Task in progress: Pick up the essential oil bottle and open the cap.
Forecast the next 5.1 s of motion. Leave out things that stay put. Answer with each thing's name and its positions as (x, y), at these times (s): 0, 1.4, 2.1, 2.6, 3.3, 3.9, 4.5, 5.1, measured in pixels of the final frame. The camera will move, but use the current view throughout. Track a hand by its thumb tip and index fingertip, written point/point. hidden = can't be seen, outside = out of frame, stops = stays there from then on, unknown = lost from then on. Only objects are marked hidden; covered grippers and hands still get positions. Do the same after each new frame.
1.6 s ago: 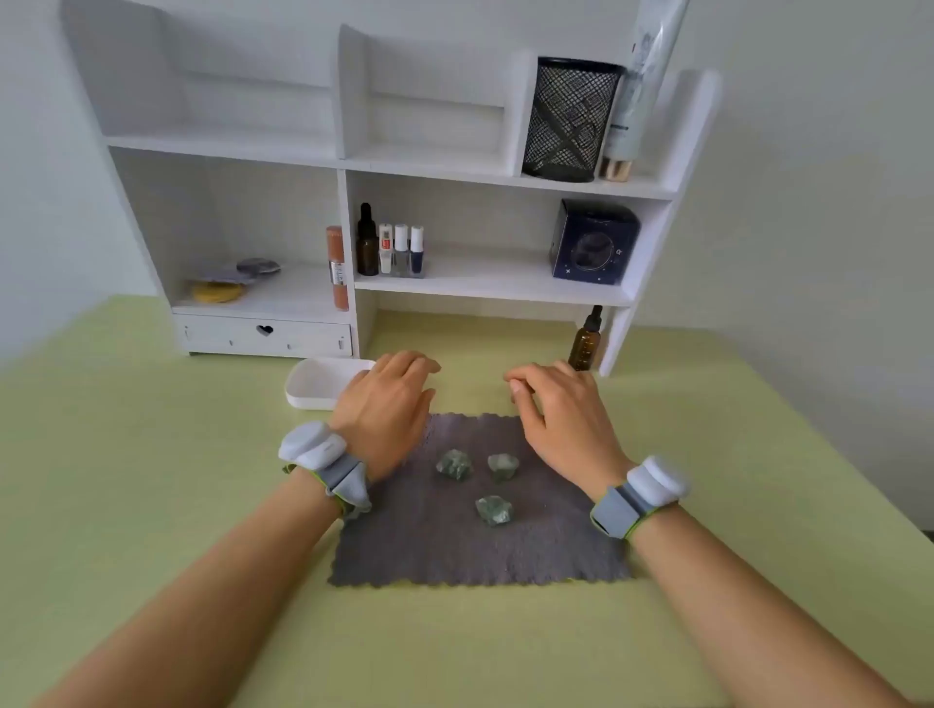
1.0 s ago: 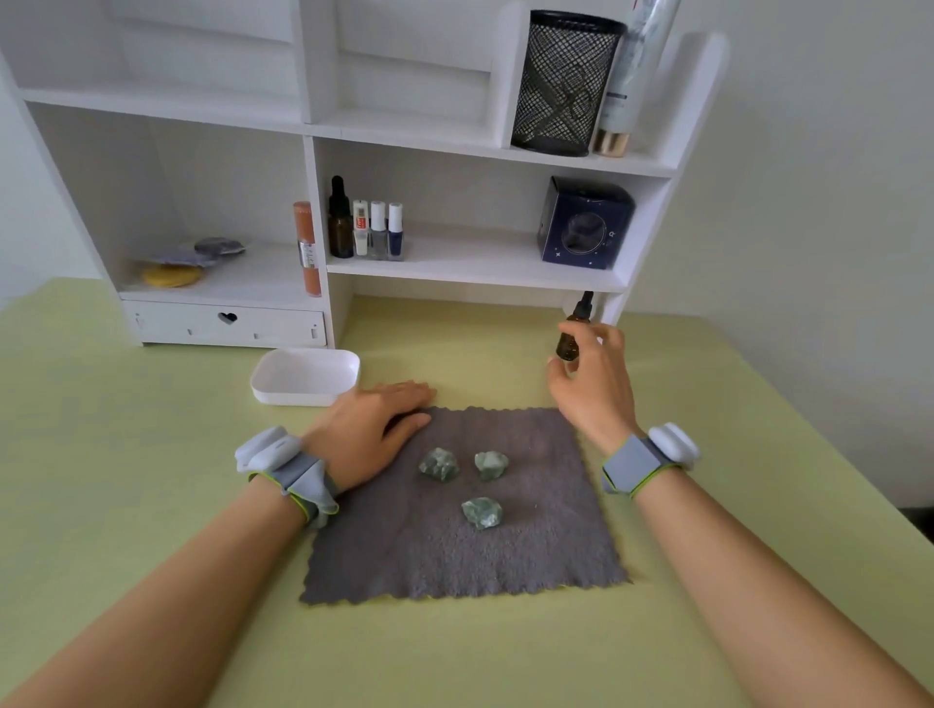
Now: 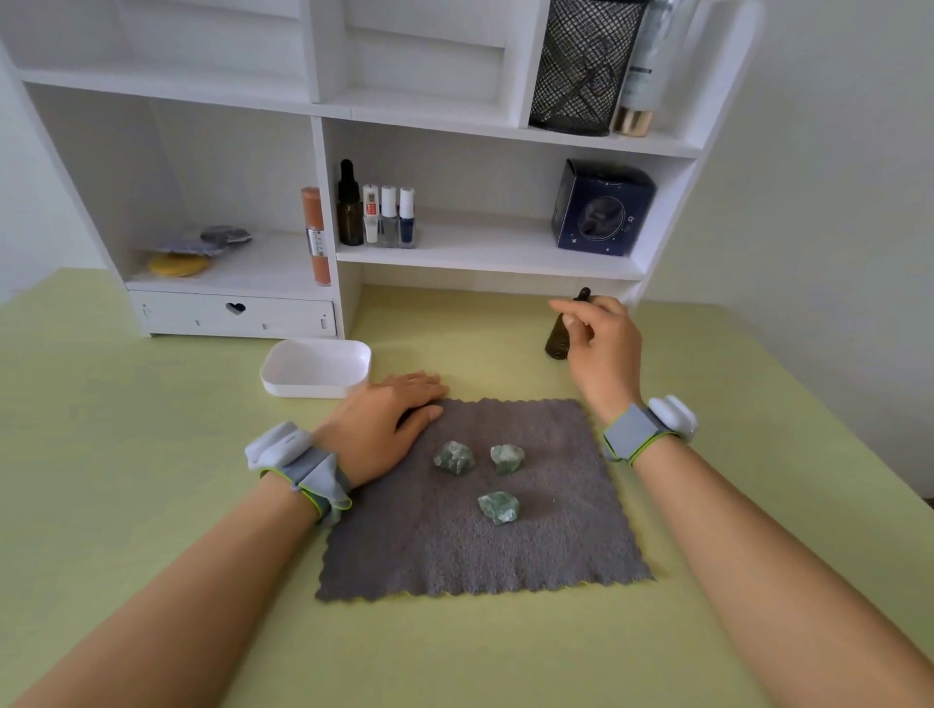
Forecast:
amber glass essential oil bottle: (560, 337) (472, 358) (472, 370) (476, 373) (470, 368) stops
black dropper cap with glass pipette: (581, 301) (494, 322) (510, 349) (504, 339) (490, 328) (488, 326) (484, 333) (497, 329)
left hand: (438, 405)/(450, 381) (482, 381)/(482, 350) (470, 386)/(447, 359) (491, 391)/(470, 365) (487, 387)/(462, 361) (487, 388)/(460, 364) stops
right hand: (575, 320)/(554, 303) (490, 329)/(507, 285) (494, 318)/(529, 389) (496, 326)/(515, 359) (484, 323)/(490, 329) (481, 327)/(494, 330) (493, 328)/(487, 318) (513, 315)/(505, 307)

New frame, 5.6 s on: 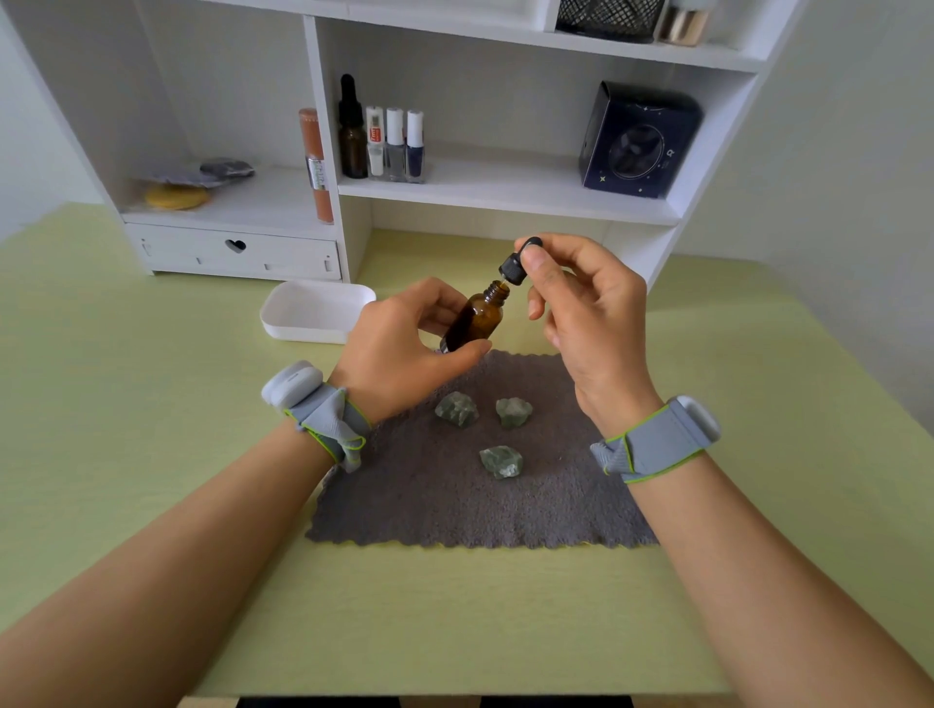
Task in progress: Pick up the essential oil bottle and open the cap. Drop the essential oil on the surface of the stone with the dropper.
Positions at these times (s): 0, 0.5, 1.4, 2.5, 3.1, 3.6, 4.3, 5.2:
amber glass essential oil bottle: (474, 321) (475, 322) (474, 320) (474, 321) (475, 318) (477, 311) (539, 269) (543, 286)
black dropper cap with glass pipette: (514, 269) (511, 275) (506, 278) (535, 256) (567, 250) (568, 251) (610, 248) (612, 255)
left hand: (487, 344)/(469, 310) (490, 346)/(471, 311) (488, 344)/(469, 311) (487, 345)/(468, 311) (487, 344)/(468, 313) (488, 344)/(469, 313) (546, 292)/(534, 265) (544, 305)/(533, 279)
right hand: (531, 253)/(525, 249) (525, 253)/(523, 258) (521, 257)/(520, 258) (552, 238)/(552, 242) (585, 235)/(582, 242) (588, 243)/(579, 249) (625, 239)/(612, 243) (628, 246)/(618, 251)

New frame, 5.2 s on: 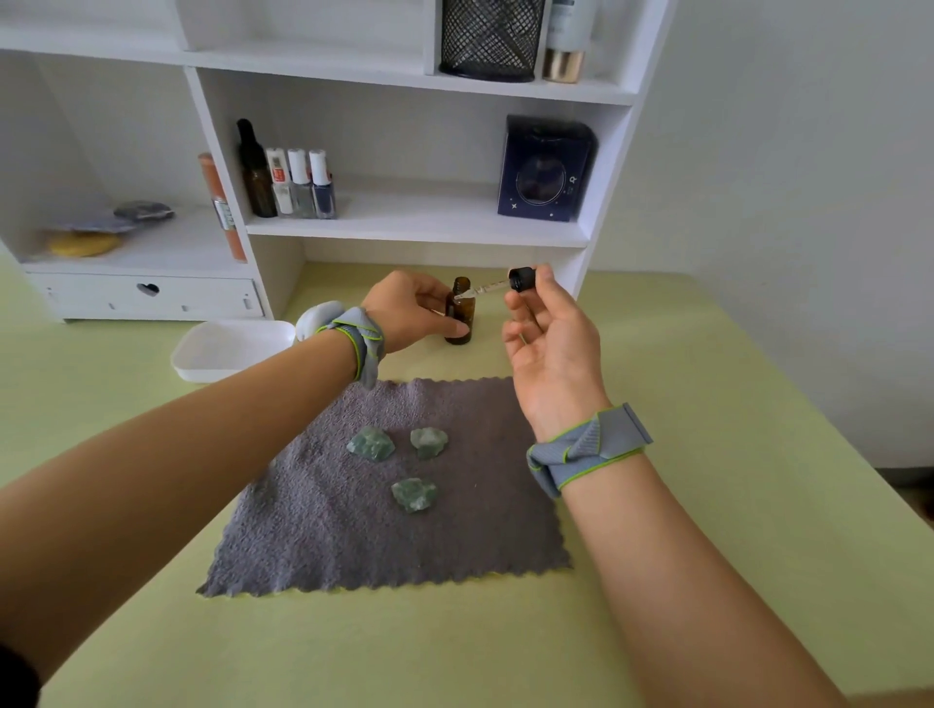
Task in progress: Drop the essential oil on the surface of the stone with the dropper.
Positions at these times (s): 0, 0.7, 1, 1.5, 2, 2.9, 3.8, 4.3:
black dropper cap with glass pipette: (518, 280) (492, 293) (469, 324) (456, 352) (448, 361) (447, 362) (434, 363) (435, 364)
left hand: (465, 331)/(455, 305) (359, 373)/(365, 353) (345, 403)/(354, 379) (342, 410)/(354, 389) stops
right hand: (531, 271)/(524, 275) (503, 281)/(495, 288) (482, 303)/(474, 310) (465, 334)/(463, 332) (456, 338)/(453, 339) (454, 338)/(455, 343) (441, 338)/(440, 343) (443, 337)/(443, 345)

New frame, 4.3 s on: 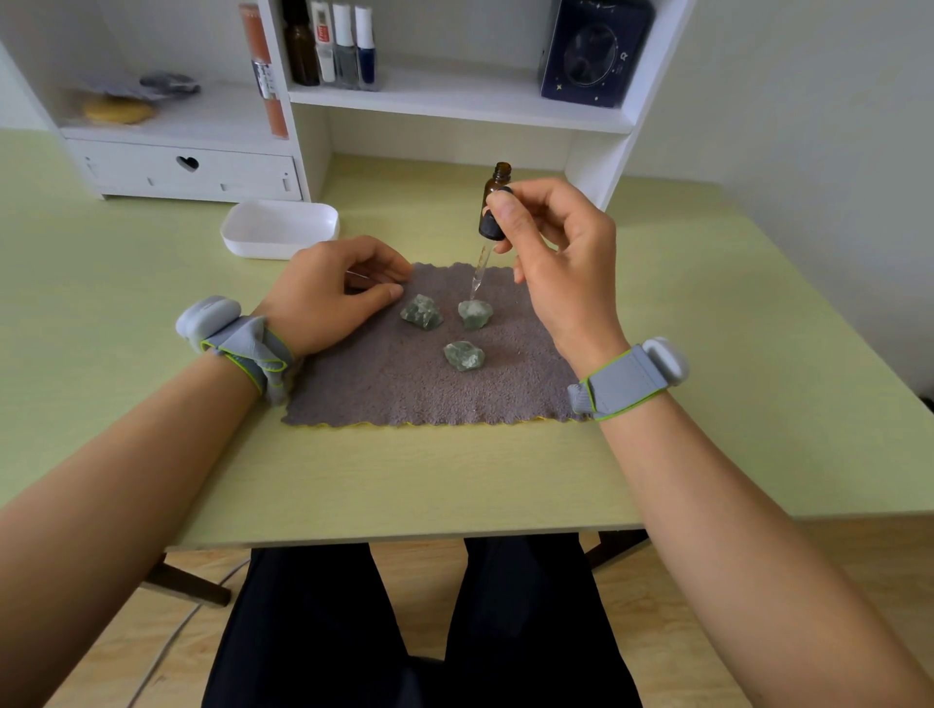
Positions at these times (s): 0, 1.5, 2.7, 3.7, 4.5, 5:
black dropper cap with glass pipette: (492, 228) (506, 227) (433, 216) stops
right hand: (501, 200)/(500, 208) (517, 197)/(516, 206) (440, 184)/(441, 194) stops

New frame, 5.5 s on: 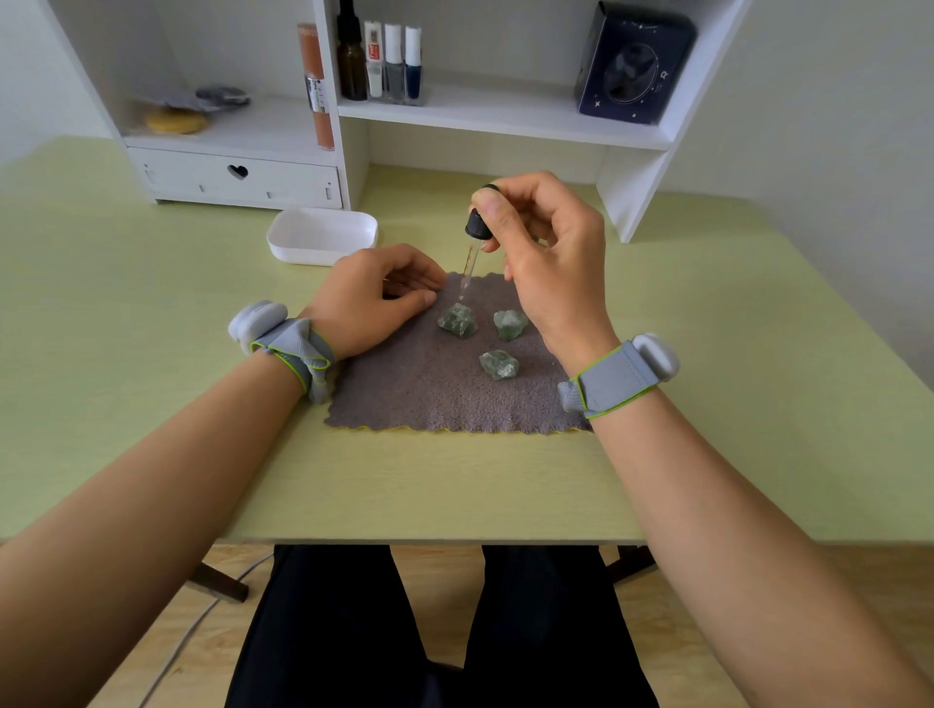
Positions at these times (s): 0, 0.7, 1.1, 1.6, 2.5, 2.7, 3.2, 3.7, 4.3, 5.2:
black dropper cap with glass pipette: (479, 226) (482, 228) (482, 232) (561, 211) (578, 126) (571, 121) (554, 143) (542, 182) (546, 170) (592, 131)
right hand: (488, 196)/(488, 206) (494, 198)/(493, 208) (492, 202)/(492, 215) (571, 205)/(570, 212) (599, 99)/(606, 111) (591, 93)/(597, 104) (566, 122)/(569, 131) (550, 166)/(554, 178) (554, 153)/(555, 161) (610, 111)/(606, 117)

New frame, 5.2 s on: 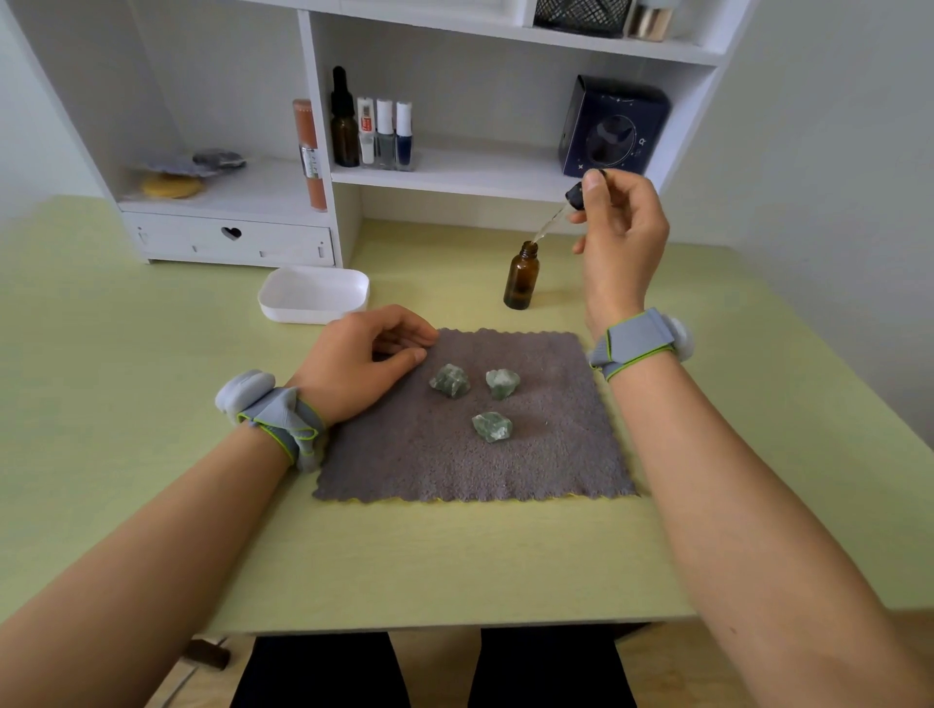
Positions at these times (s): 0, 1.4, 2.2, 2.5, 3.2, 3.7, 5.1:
black dropper cap with glass pipette: (576, 197) (550, 335) (537, 349) (534, 352) (537, 355) stops
right hand: (593, 179)/(589, 184) (563, 312)/(557, 326) (551, 322)/(550, 330) (546, 323)/(547, 331) (550, 326)/(550, 336) (547, 335)/(547, 341) (554, 332)/(554, 340)

